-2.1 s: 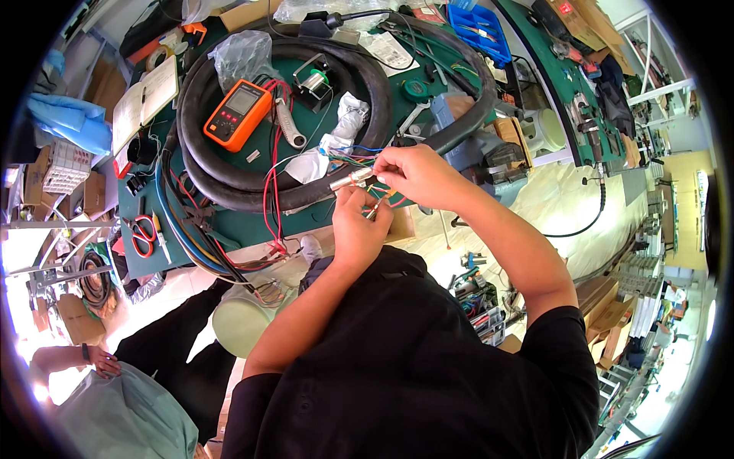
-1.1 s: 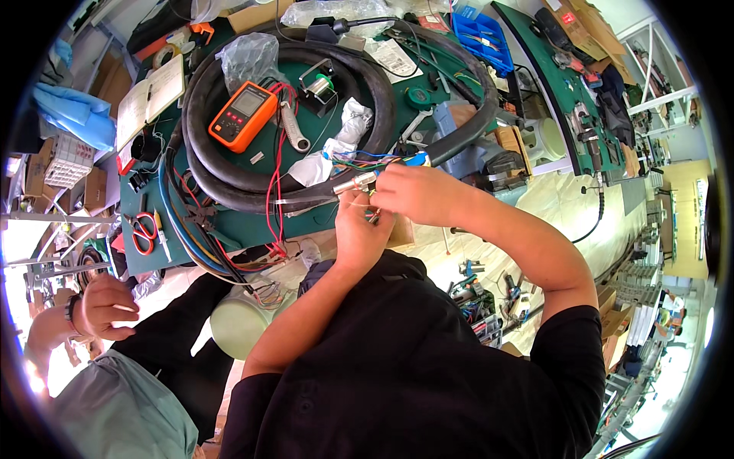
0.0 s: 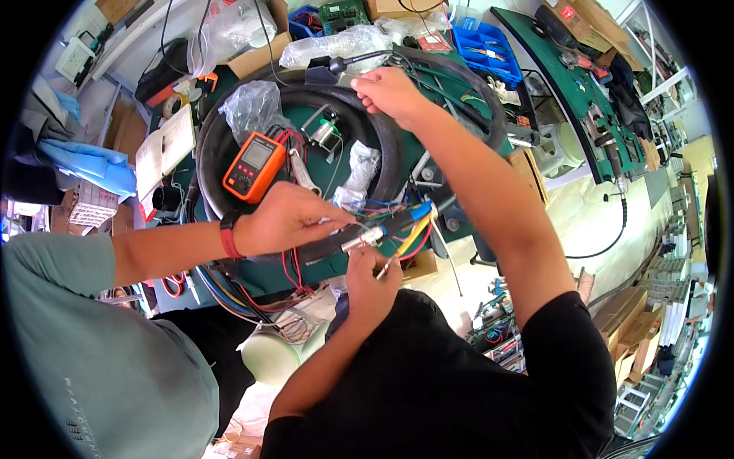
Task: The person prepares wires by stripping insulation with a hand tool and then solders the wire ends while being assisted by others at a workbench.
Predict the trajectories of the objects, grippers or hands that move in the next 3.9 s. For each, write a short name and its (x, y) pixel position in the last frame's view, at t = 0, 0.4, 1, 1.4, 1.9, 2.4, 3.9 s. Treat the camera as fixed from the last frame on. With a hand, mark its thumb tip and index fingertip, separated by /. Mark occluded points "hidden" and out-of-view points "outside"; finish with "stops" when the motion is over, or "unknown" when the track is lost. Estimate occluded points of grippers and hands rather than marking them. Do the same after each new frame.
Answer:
black-handled soldering iron: (344, 63) (362, 63) (418, 58) (433, 42) (488, 39) (532, 185) (454, 227)
black soldering iron stand: (320, 76) (320, 76) (394, 69) (398, 77) (404, 85) stops
left hand: (393, 262)/(382, 269) (404, 274)/(393, 276) (396, 268)/(386, 272) (399, 272)/(389, 275) (395, 264)/(384, 270) (389, 261)/(379, 264) unknown
right hand: (351, 84)/(356, 89) (368, 48)/(371, 55) (431, 47)/(423, 54) (428, 36)/(425, 45) (493, 33)/(492, 50) (546, 172)/(531, 176) (457, 210)/(457, 218)

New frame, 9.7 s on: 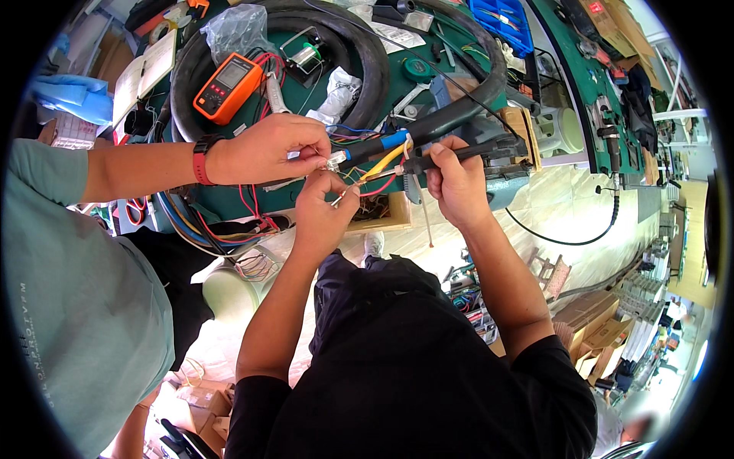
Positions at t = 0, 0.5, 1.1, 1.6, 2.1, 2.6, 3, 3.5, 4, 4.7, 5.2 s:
black-handled soldering iron: (425, 163) (427, 161) (426, 162) (431, 166) (417, 158) (416, 153) stops
left hand: (354, 191)/(341, 195) (353, 191)/(340, 195) (353, 191)/(340, 196) (352, 191)/(340, 196) (342, 187)/(337, 196) stops
right hand: (434, 144)/(431, 156) (437, 145)/(435, 156) (435, 145)/(432, 158) (439, 148)/(438, 159) (421, 140)/(422, 153) (422, 134)/(425, 148) (422, 133)/(424, 146) (418, 131)/(425, 144) stops

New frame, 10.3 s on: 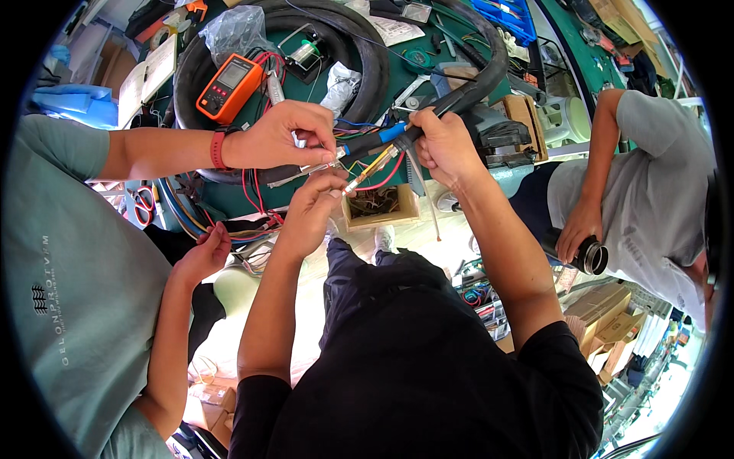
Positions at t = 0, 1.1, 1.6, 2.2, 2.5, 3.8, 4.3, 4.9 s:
left hand: (337, 197)/(350, 193) (338, 198)/(349, 196) (339, 199)/(350, 195) (337, 198)/(350, 198) (336, 197)/(346, 203) stops

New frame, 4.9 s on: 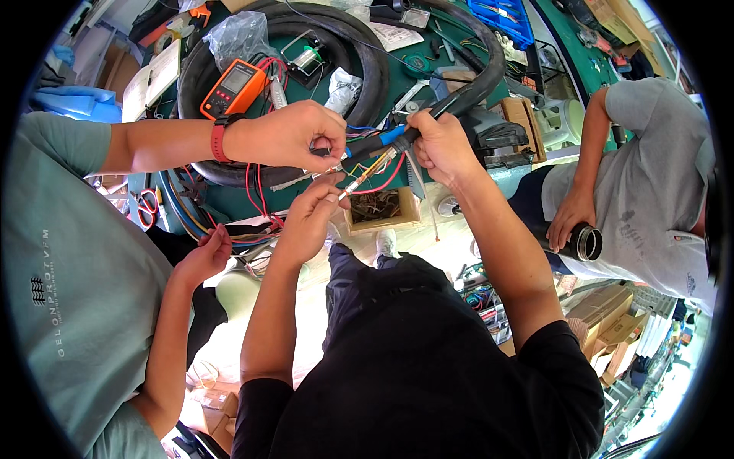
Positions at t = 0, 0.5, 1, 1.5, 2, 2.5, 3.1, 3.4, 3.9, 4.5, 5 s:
black-handled soldering iron: (412, 134) (412, 134) (411, 133) (404, 126) stops

